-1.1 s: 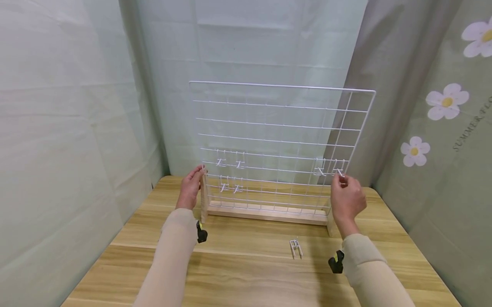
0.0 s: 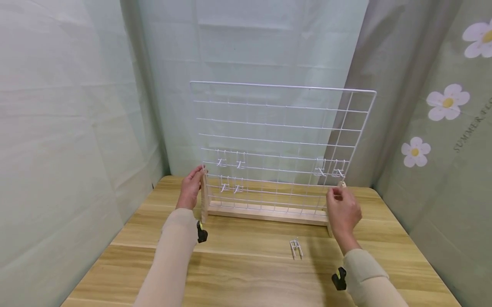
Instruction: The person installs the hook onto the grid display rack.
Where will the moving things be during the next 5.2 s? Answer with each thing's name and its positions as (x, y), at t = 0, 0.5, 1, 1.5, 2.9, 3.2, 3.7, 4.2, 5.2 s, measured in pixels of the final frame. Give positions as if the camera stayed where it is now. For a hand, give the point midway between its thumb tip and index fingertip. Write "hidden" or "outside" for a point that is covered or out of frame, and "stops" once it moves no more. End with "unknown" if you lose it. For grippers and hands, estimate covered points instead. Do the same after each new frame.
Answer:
white metal hook: (296, 247) (296, 247) (296, 247) (296, 247) (294, 248) (292, 248) (294, 250) (294, 250) (293, 226)
right hand: (325, 191) (309, 200) (301, 213) (296, 227) (288, 241) (288, 242) (288, 246) (287, 249) (289, 230)

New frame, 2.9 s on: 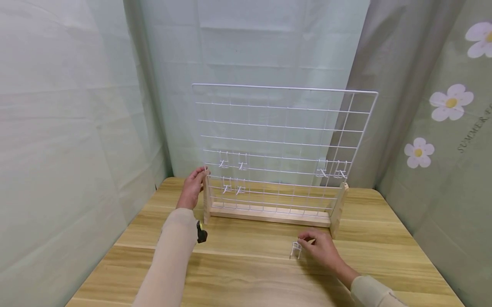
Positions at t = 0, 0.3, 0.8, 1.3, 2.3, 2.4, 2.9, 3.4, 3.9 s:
white metal hook: (296, 249) (295, 250) (296, 251) (296, 251) (295, 227) (296, 225) (310, 203) (325, 193) (324, 188)
right hand: (291, 242) (290, 244) (290, 247) (290, 251) (291, 231) (292, 227) (305, 208) (321, 197) (319, 193)

